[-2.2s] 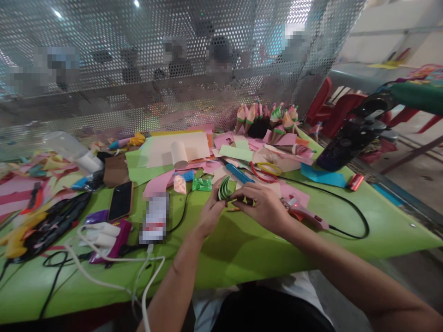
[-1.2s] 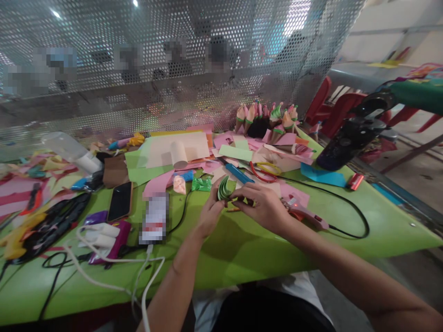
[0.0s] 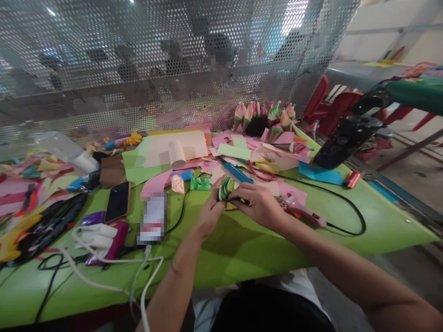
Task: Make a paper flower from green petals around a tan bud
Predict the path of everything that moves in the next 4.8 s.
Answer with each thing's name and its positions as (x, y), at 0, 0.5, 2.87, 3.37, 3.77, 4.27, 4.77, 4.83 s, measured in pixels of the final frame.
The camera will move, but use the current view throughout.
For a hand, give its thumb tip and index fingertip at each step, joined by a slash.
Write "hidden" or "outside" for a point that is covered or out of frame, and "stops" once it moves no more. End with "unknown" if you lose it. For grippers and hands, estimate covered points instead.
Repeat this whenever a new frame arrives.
green paper flower: (226, 189) (226, 190) (221, 190) (222, 190) (233, 194) (235, 193) stops
right hand: (232, 200)/(228, 203) (234, 200)/(229, 204) (234, 197)/(230, 200) (236, 193)/(233, 193) (233, 195)/(228, 188) (237, 190)/(234, 187) stops

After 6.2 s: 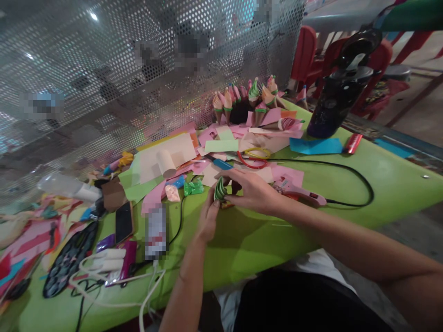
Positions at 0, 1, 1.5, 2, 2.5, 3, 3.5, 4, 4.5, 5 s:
green paper flower: (221, 190) (218, 188) (217, 188) (215, 189) (218, 188) (219, 188) (220, 191) (220, 191) (212, 188) (214, 187)
right hand: (228, 195)/(218, 183) (223, 197)/(221, 200) (226, 196)/(223, 199) (225, 192)/(223, 196) (222, 197)/(220, 200) (224, 197)/(224, 200) (223, 195)/(221, 197) (225, 193)/(218, 193) (223, 196)/(219, 199) (223, 197)/(223, 199)

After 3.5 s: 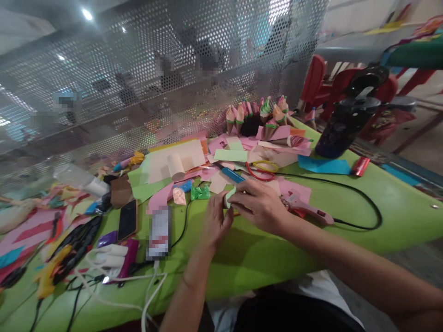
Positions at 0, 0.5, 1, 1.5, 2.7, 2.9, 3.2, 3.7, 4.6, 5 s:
green paper flower: (229, 197) (229, 198) (221, 194) (223, 194) (219, 195) (217, 194) (215, 193) (215, 193) stops
pink glue gun: (302, 207) (302, 207) (302, 207) (302, 207) (302, 207) (302, 207) (302, 207) (297, 202) (259, 196) (256, 197)
left hand: (231, 207)/(230, 193) (230, 206)/(231, 193) (219, 201)/(223, 194) unknown
right hand: (233, 202)/(230, 204) (235, 199)/(228, 199) (232, 202)/(228, 205) (232, 204)/(231, 206) (231, 209)/(224, 207) (241, 201)/(236, 201) (303, 203)/(305, 196) (310, 209)/(308, 200) (256, 210)/(265, 215) (254, 211)/(272, 218)

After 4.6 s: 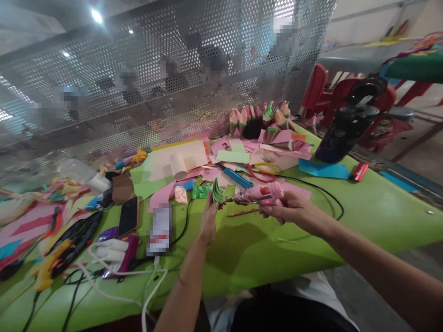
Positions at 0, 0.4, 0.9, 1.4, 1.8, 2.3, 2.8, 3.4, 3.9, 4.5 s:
pink glue gun: (262, 195) (259, 196) (258, 197) (260, 196) (263, 195) (260, 198) (267, 193) (304, 210) stops
right hand: (258, 209)/(266, 215) (256, 209)/(273, 218) (255, 211)/(256, 213) (258, 209)/(269, 215) (258, 209)/(270, 215) (257, 211)/(261, 215) (263, 209)/(269, 213) (298, 199)/(300, 200) (235, 201)/(229, 203) (235, 201)/(231, 205)

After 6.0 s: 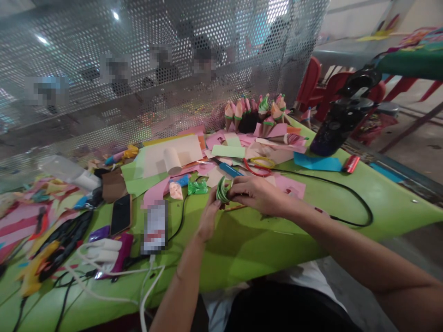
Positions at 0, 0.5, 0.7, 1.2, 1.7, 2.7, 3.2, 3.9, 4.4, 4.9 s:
right hand: (232, 198)/(228, 202) (233, 198)/(228, 203) (232, 198)/(227, 200) (232, 198)/(231, 202) (231, 198)/(231, 202) (228, 198)/(226, 201) (229, 198)/(227, 203) (240, 185)/(237, 191) (237, 190)/(230, 190) (236, 191)/(234, 193)

